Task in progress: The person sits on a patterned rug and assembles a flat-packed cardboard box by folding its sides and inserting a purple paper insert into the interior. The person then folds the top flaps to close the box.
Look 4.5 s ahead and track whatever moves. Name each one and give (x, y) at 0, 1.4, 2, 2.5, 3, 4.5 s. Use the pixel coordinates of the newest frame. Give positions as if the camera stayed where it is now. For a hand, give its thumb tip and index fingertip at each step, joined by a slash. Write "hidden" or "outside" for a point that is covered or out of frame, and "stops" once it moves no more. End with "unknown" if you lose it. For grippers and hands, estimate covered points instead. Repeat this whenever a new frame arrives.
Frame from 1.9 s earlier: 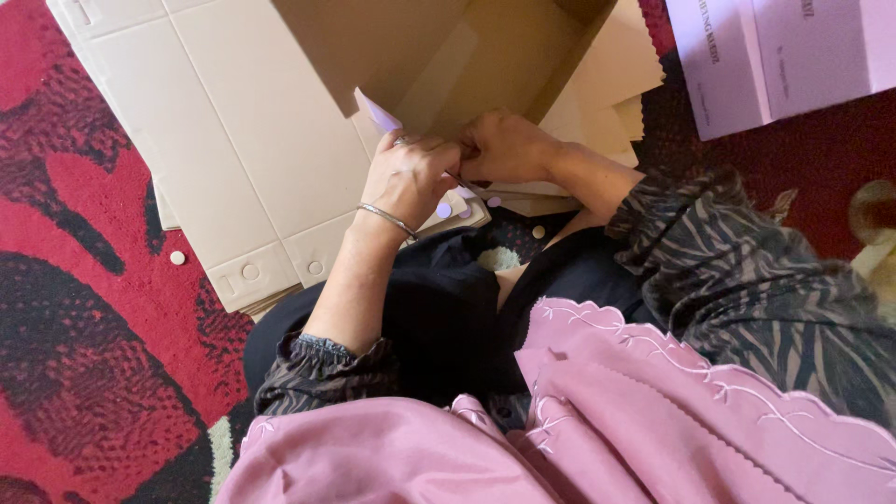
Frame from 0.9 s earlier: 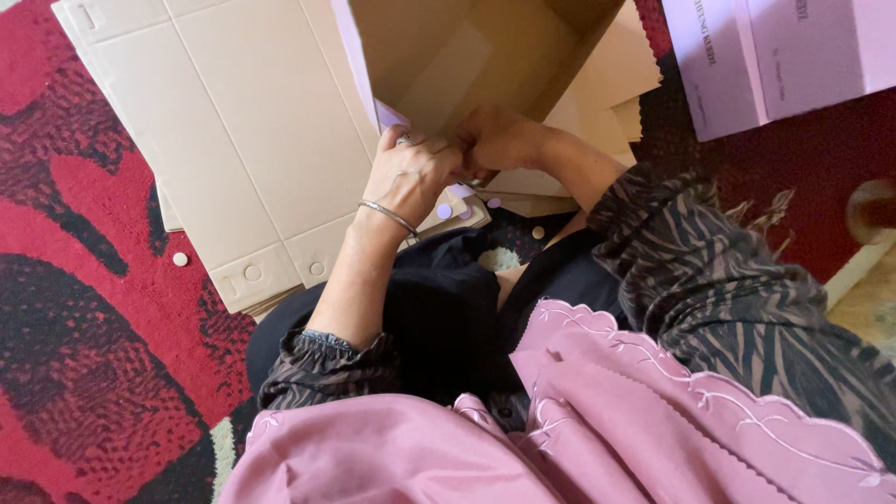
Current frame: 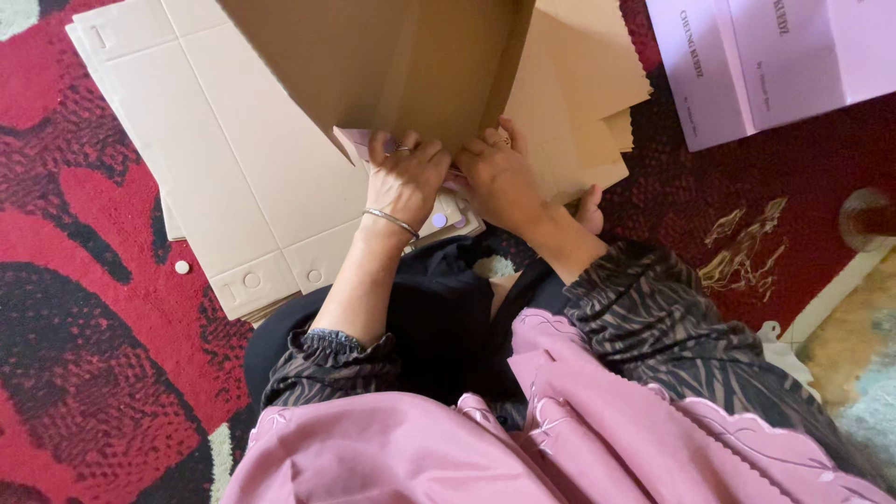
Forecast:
purple cardboard box: (413, 70) (393, 53) (380, 42) (359, 66) (375, 60) (458, 88)
left hand: (444, 169)/(439, 171) (426, 162)/(425, 161) (422, 158)/(427, 148) (335, 164)/(350, 123) (374, 127)/(373, 117) (421, 161)/(444, 110)
right hand: (446, 178)/(457, 166) (434, 173)/(442, 162) (431, 167)/(439, 148) (438, 170)/(435, 158) (491, 143)/(482, 130) (452, 182)/(452, 167)

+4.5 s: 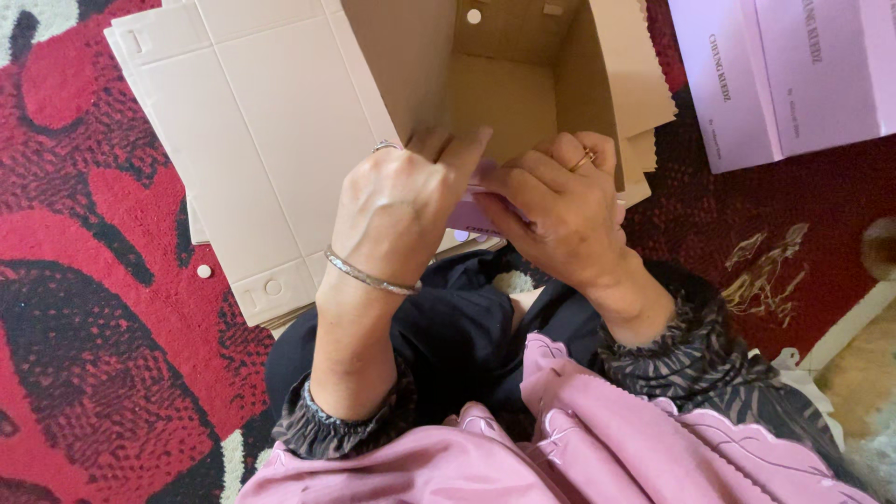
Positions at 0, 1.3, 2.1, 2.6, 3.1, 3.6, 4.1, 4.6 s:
purple cardboard box: (490, 105) (532, 108) (536, 107) (554, 106) (563, 114) (564, 123) (544, 120) (521, 125)
left hand: (449, 176)/(475, 127) (483, 180)/(465, 164) (471, 192)/(458, 186) (475, 180)/(461, 170) (474, 186)/(463, 176) (489, 194)/(453, 131) (488, 184)/(450, 114) (433, 161)/(427, 143)
right hand: (477, 197)/(480, 183) (521, 157)/(506, 144) (506, 143)/(506, 147) (519, 153)/(501, 139) (524, 205)/(499, 162) (491, 216)/(495, 148) (517, 131)/(492, 121) (481, 222)/(482, 191)

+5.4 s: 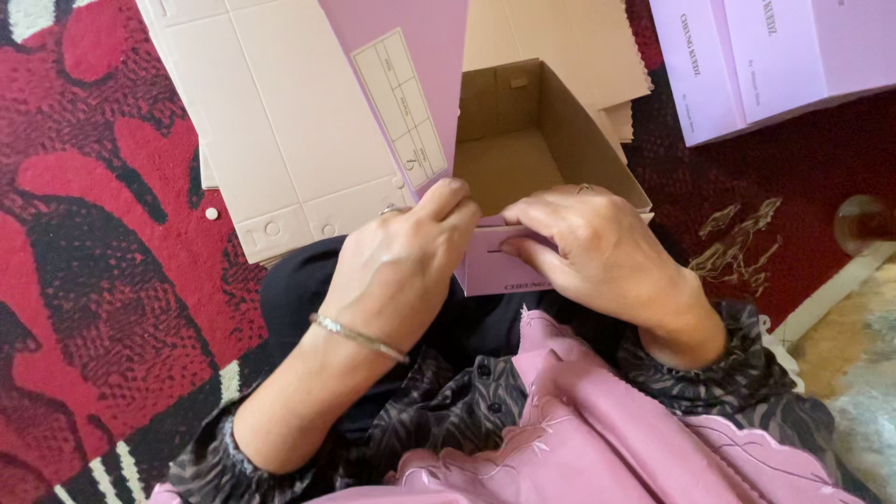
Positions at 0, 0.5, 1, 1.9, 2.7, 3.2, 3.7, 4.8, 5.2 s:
purple cardboard box: (497, 154) (516, 156) (525, 165) (524, 180) (521, 179) (519, 182) (517, 179) (524, 168) (525, 171)
left hand: (450, 238)/(465, 219) (458, 199)/(474, 195) (491, 227)/(488, 211) (493, 231)/(487, 218) (488, 221)/(484, 208) (486, 217)/(488, 212) (478, 207)/(487, 207) (489, 184)/(496, 185) (497, 196)/(495, 188)
right hand: (510, 245)/(511, 217) (514, 237)/(534, 219) (504, 263)/(511, 252) (492, 270)/(502, 272) (492, 268)/(502, 262) (489, 262)/(498, 261) (488, 253)/(501, 250) (513, 243)/(514, 231) (514, 240)/(519, 228)

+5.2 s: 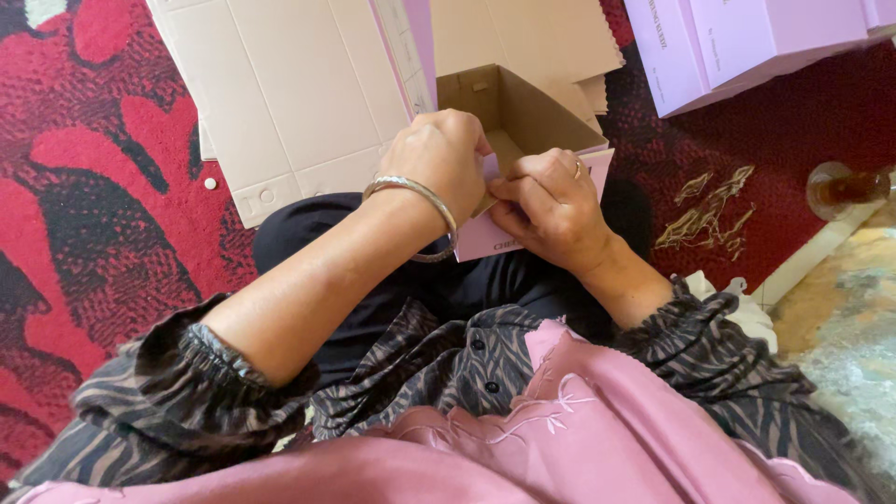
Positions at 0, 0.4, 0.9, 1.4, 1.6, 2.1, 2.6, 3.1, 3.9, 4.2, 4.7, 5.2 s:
purple cardboard box: (501, 133) (496, 140) (500, 141) (485, 135) (484, 129) (476, 111) (445, 3) (378, 32) (390, 44) (397, 53) (398, 54) (392, 57)
left hand: (476, 159)/(475, 153) (466, 160)/(463, 160) (460, 169)/(466, 150) (439, 143)/(443, 131) (437, 131)/(439, 125) (436, 107)/(448, 38) (414, 57)/(417, 25) (396, 114)/(402, 105) (412, 120)/(409, 116) (402, 109)/(402, 105) (416, 96)/(415, 89) (420, 130)/(404, 98)
right hand: (495, 201)/(496, 186) (479, 208)/(480, 198) (477, 202)/(486, 197) (459, 183)/(477, 189) (451, 175)/(466, 176) (450, 130)/(458, 114) (434, 73)/(438, 72) (422, 126)/(417, 113) (422, 122)/(418, 128) (430, 115)/(417, 131) (416, 125)/(414, 141) (415, 135)/(419, 144)

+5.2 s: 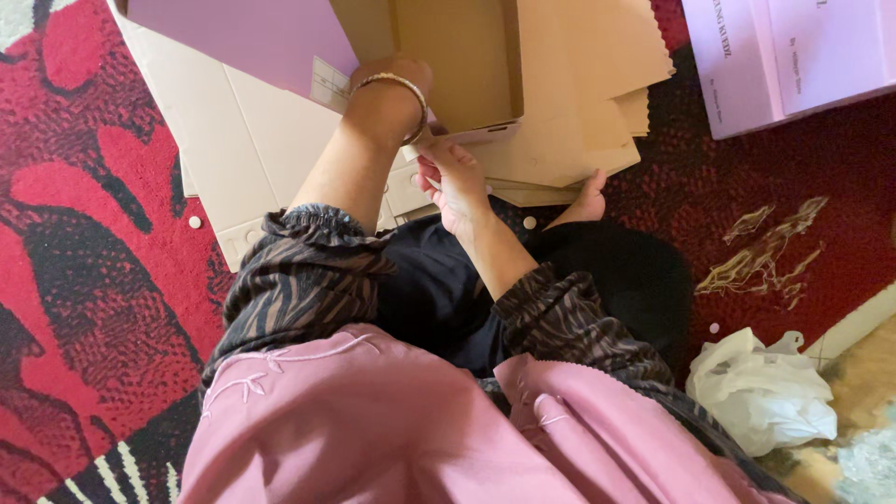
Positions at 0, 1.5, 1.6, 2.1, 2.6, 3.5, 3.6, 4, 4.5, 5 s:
left hand: (428, 145)/(412, 107) (437, 125)/(429, 106) (429, 127)/(422, 114) (422, 120)/(424, 101) (427, 140)/(422, 126) (424, 123)/(422, 104) (420, 128)/(415, 108) (429, 126)/(423, 110) (432, 121)/(422, 103) (422, 123)/(423, 113)
right hand: (426, 143)/(431, 152) (423, 133)/(427, 148) (421, 134)/(427, 151) (414, 129)/(423, 150) (421, 133)/(425, 147) (416, 130)/(426, 147) (416, 131)/(427, 149) (412, 137)/(422, 154) (419, 135)/(424, 149) (419, 133)/(424, 145)

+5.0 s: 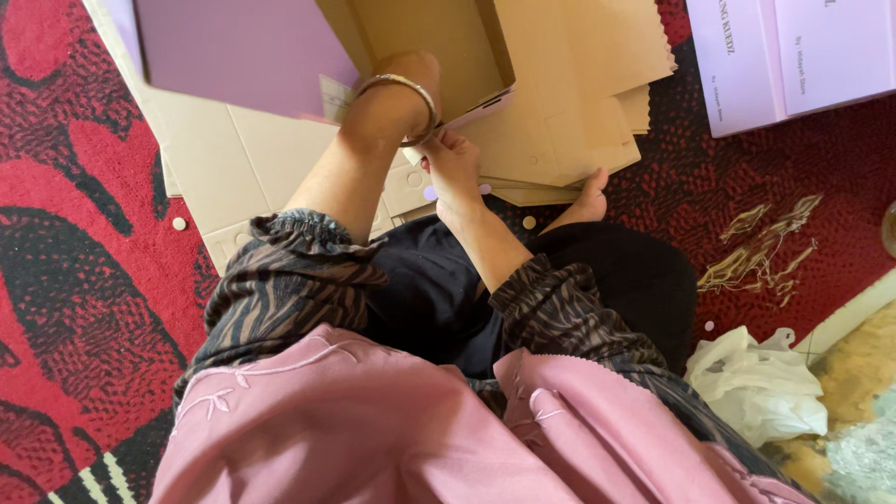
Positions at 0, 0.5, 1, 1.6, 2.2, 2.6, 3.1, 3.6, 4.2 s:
purple cardboard box: (385, 50) (404, 54) (410, 55) (415, 57) (423, 59) (436, 46) (449, 46) (467, 45) (462, 49)
left hand: (416, 116)/(416, 106) (429, 123)/(430, 105) (436, 109)/(436, 102) (423, 109)/(429, 99) (431, 108)/(441, 107) (442, 103)/(450, 104) (447, 106)/(447, 121) (451, 144)/(448, 136) (413, 131)/(419, 119)
right hand: (412, 127)/(418, 140) (415, 137)/(420, 145) (413, 146)/(421, 148) (410, 141)/(423, 149) (415, 135)/(426, 145) (459, 162)/(467, 145) (443, 125)/(461, 113) (449, 111)/(442, 104) (436, 140)/(449, 127)

